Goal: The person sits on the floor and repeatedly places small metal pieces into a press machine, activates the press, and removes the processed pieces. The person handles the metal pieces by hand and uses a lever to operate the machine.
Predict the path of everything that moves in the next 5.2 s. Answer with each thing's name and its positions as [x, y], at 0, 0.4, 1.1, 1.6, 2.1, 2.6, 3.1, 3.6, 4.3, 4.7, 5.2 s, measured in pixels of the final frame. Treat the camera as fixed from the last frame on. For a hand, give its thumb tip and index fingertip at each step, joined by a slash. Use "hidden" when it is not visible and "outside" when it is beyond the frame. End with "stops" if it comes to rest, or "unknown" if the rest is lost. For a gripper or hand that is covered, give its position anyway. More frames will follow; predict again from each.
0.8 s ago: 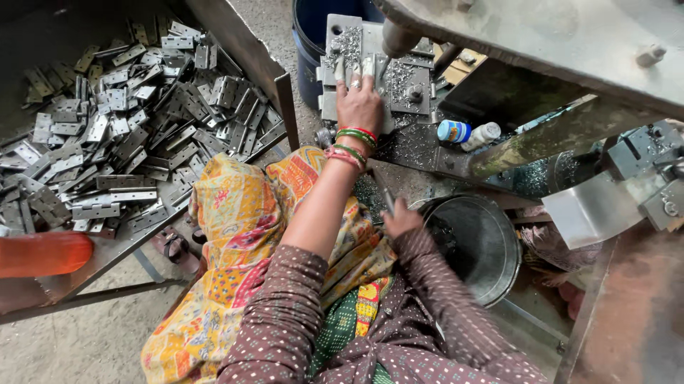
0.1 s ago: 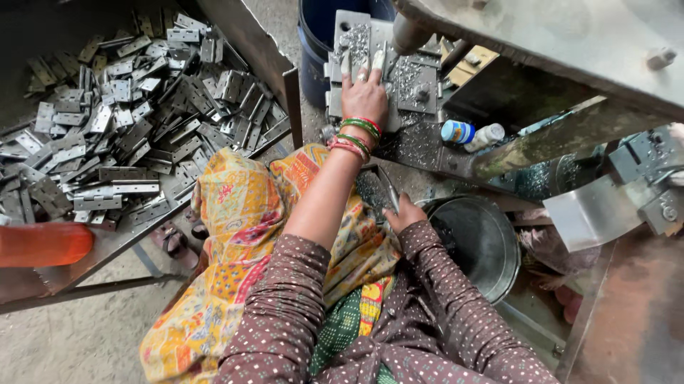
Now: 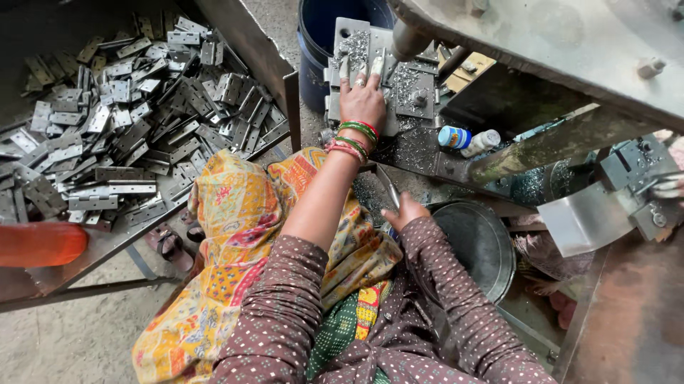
steel hinge: hidden hidden hidden [131, 130] [128, 119] [179, 97] [378, 108] [369, 93] [371, 77] stops
metal machine lever handle: [390, 192] [386, 200] [417, 185] [410, 183] [408, 185] [399, 187] [387, 186] [392, 181] [390, 186] [388, 186] [386, 190]
left hand: [378, 97]/[376, 98] [379, 97]/[377, 101] [145, 119]/[129, 107] [142, 138]/[143, 140] [145, 124]/[133, 118] [191, 106]/[180, 91] [372, 145]/[369, 133] [374, 120]/[370, 118] [375, 100]/[371, 103] stops
right hand: [383, 212]/[404, 201] [381, 215]/[393, 210] [409, 205]/[431, 201] [401, 202]/[424, 201] [400, 203]/[420, 199] [390, 204]/[410, 198] [378, 206]/[401, 197] [384, 201]/[407, 193] [385, 207]/[403, 202] [384, 208]/[404, 201] [380, 212]/[399, 206]

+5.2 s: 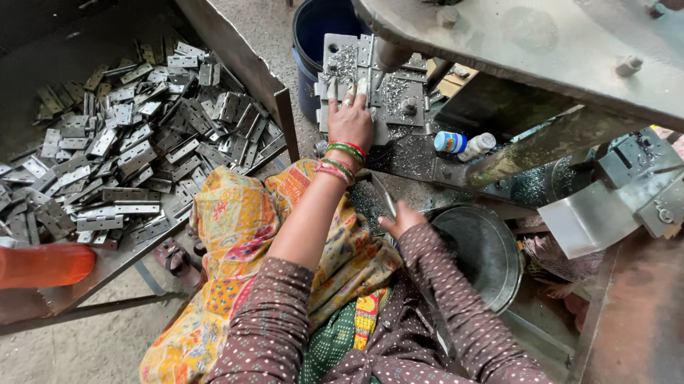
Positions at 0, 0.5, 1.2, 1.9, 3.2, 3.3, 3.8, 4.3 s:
steel hinge: [363, 84] [364, 77] [365, 122] [372, 118] [365, 85] [366, 76] [371, 70] [371, 70]
metal machine lever handle: [386, 198] [386, 201] [387, 193] [388, 195] [387, 195] [389, 195] [403, 194] [412, 194]
left hand: [364, 114]/[363, 117] [363, 106]/[363, 108] [353, 123]/[351, 115] [373, 148]/[369, 128] [366, 118]/[365, 118] [368, 109]/[366, 112] [346, 120]/[343, 112] [156, 149]/[145, 143]
right hand: [381, 220]/[400, 213] [380, 220]/[396, 213] [378, 213]/[400, 208] [377, 212]/[401, 205] [383, 215]/[404, 209] [382, 215]/[402, 209] [394, 210]/[413, 202] [404, 212]/[425, 211]

